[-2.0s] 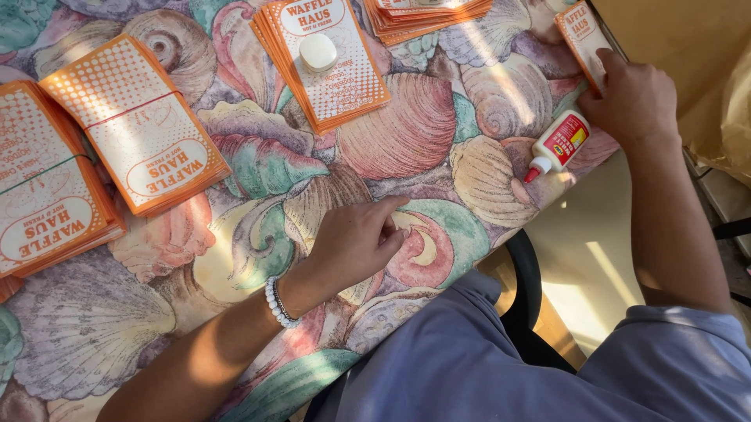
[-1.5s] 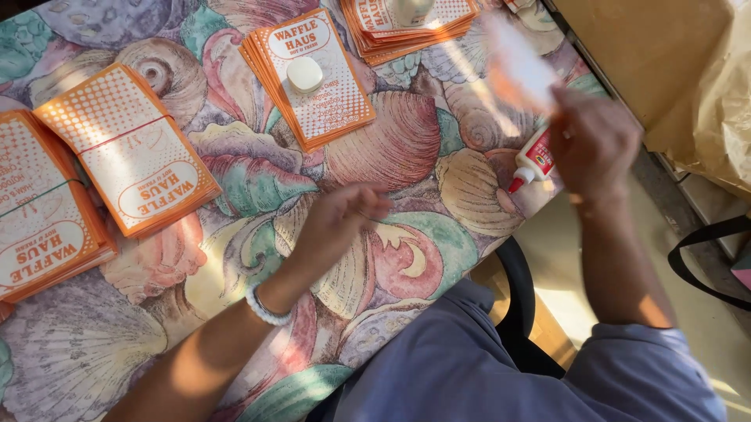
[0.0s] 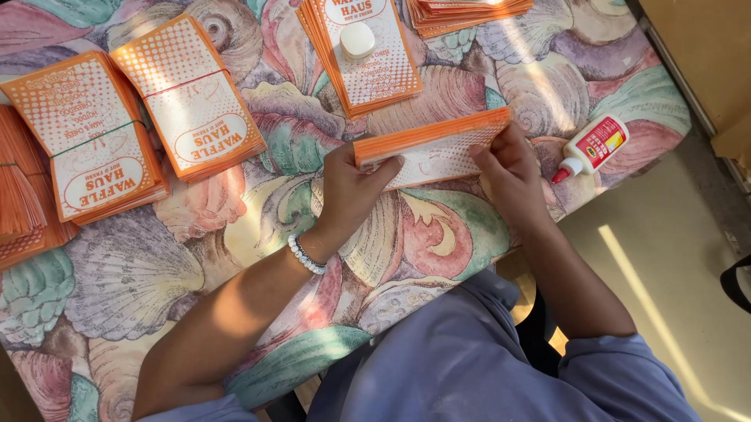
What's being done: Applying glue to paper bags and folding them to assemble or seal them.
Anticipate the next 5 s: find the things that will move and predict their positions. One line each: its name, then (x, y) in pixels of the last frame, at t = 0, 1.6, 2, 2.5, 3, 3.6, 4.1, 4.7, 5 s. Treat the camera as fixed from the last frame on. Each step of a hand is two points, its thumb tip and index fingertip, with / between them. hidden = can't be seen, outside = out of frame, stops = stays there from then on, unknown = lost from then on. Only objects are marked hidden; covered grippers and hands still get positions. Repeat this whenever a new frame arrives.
stack of orange-and-white paper bags: (432, 148) outside outside outside hidden hidden hidden hidden hidden
left hand: (397, 162)/(396, 149) outside (338, 80)/(353, 55) (344, 101)/(354, 86) (349, 100)/(353, 87) (355, 96)/(352, 94) stops

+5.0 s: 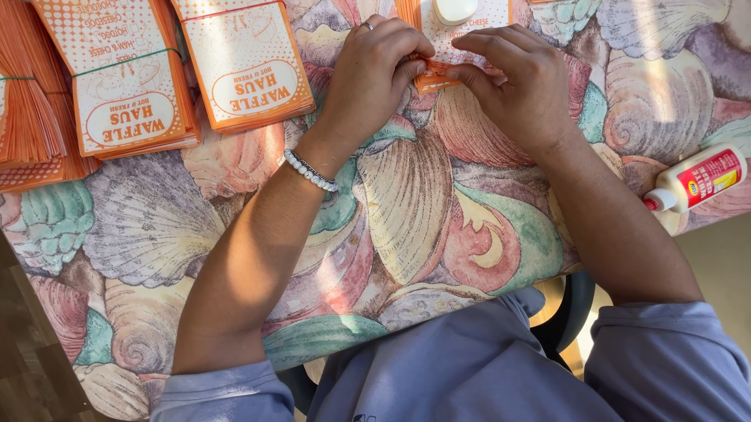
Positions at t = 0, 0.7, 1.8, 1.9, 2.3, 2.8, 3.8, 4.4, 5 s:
thin batch of Waffle Haus paper bags: hidden (454, 41) (453, 44) (453, 44) (459, 34) outside (538, 127) (528, 129) (529, 138)
left hand: (428, 66)/(428, 59) (429, 65)/(429, 51) (433, 58)/(426, 57) (434, 58)/(426, 57) (435, 64)/(434, 54) (426, 15)/(422, 17) (484, 164)/(489, 124) (493, 180)/(511, 148) (505, 185)/(524, 144)
right hand: (447, 64)/(456, 42) (442, 63)/(444, 58) (436, 71)/(449, 59) (435, 71)/(449, 59) (440, 53)/(446, 48) unknown

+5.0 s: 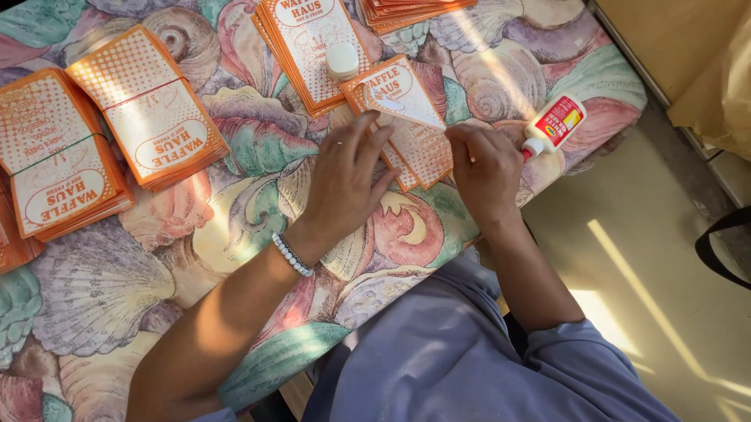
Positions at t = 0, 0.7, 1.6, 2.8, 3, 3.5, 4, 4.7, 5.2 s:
white glue bottle with red nozzle: (553, 125) (553, 125) (549, 129) (479, 224) (445, 246) (453, 247) (454, 247) (505, 194) (578, 180)
single Waffle Haus paper bag: (407, 111) (403, 130) (400, 158) (400, 165) (399, 168) (399, 169) (400, 168) (399, 167) (380, 184)
left hand: (398, 168)/(396, 132) (381, 145)/(409, 136) (397, 189)/(399, 181) (383, 246)/(419, 185) (382, 247)/(417, 184) (380, 248)/(417, 184) (381, 247)/(416, 183) (379, 244)/(417, 183) (395, 240)/(414, 188)
right hand: (449, 130)/(449, 128) (422, 171)/(436, 147) (561, 94)/(602, 99) (443, 223)/(458, 209) (410, 244)/(431, 230) (425, 241)/(440, 223) (429, 237)/(442, 223) (481, 186)/(513, 181) (573, 175)/(576, 170)

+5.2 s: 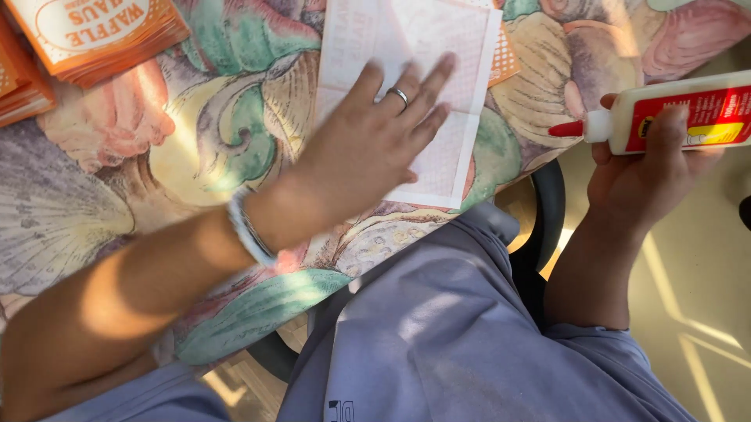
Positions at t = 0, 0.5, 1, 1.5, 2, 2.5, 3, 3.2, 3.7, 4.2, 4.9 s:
white glue bottle with red nozzle: (675, 116) (552, 178) (541, 182) (565, 170) (553, 171) (589, 157) (629, 30) (635, 18) (635, 18) (635, 18) (628, 22)
single Waffle Haus paper bag: (405, 100) (439, 83) (434, 89) (435, 91) (436, 88) (435, 91) (434, 92) (437, 90) (443, 92) (448, 91) (436, 119)
left hand: (416, 176)/(450, 108) (474, 133)/(486, 79) (429, 188)/(444, 123) (428, 188)/(445, 123) (429, 189)/(445, 123) (430, 189)/(446, 122) (418, 194)/(445, 151) (400, 186)/(444, 164) (403, 188)/(443, 166) (409, 190)/(440, 168) (273, 79)/(291, 42)
right hand: (676, 109)/(670, 101) (518, 170)/(568, 150) (500, 169)/(528, 167) (527, 152)/(555, 153) (532, 153)/(574, 158) (565, 132)/(601, 140) (625, 1)/(697, 15) (592, 38)/(630, 29) (513, 95)/(545, 6) (510, 82)/(533, 1) (552, 77)/(579, 9)

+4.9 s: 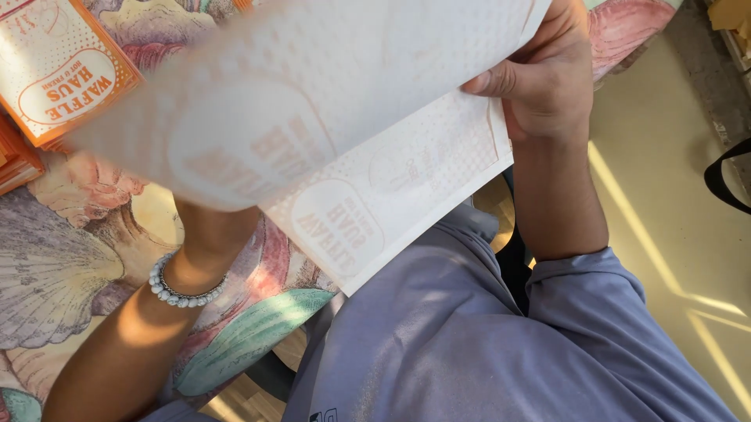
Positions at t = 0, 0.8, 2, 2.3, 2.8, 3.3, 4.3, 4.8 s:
white glue bottle with red nozzle: (544, 29) (549, 28) (523, 141) (550, 110) (541, 67) stops
single Waffle Haus paper bag: (370, 141) (378, 161) (364, 159) (364, 159) (393, 162) (412, 168) (365, 165) (303, 166)
left hand: (219, 128)/(236, 94) (328, 152)/(340, 132) (329, 146)/(324, 127) (327, 144)/(325, 127) (341, 238)/(358, 159) (378, 178)/(381, 132) (301, 143)/(306, 125) (277, 123)/(283, 123)
right hand: (463, 92)/(474, 33) (535, 35)/(585, 21) (486, 134)/(516, 138) (517, 107)/(555, 102) (573, 69)/(629, 43) (516, 164)/(551, 116) (427, 110)/outside (302, 141)/outside

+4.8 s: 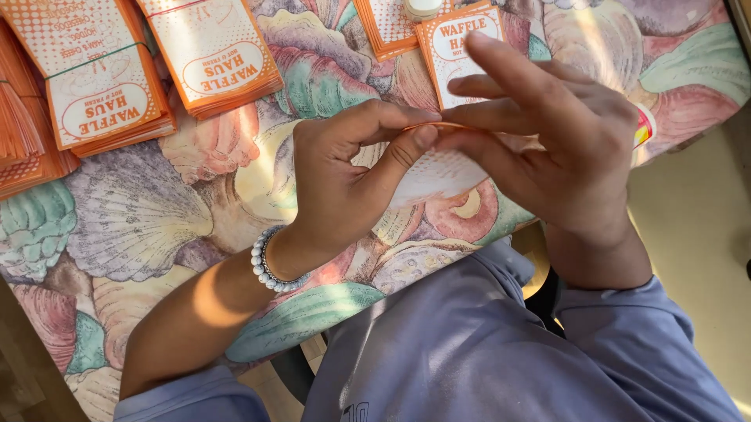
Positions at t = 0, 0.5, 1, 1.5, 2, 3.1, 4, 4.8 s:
single Waffle Haus paper bag: (440, 164) (425, 105) (474, 122) (478, 135) (470, 153) (350, 179) (658, 49) (697, 12)
single Waffle Haus paper bag: hidden hidden hidden hidden hidden (479, 81) (479, 81) (502, 67)
left hand: (431, 127)/(431, 128) (367, 84)/(359, 38) (412, 104)/(402, 107) (404, 100)/(404, 93) (394, 114)/(391, 127) (344, 238)/(330, 190) (424, 262)/(422, 239) (494, 135)/(497, 136)
right hand: (440, 146)/(487, 39) (480, 168)/(537, 73) (524, 137)/(613, 64) (543, 125)/(645, 56) (536, 124)/(606, 52) (444, 150)/(436, 131) (694, 86)/(698, 52) (657, 47)/(701, 26)

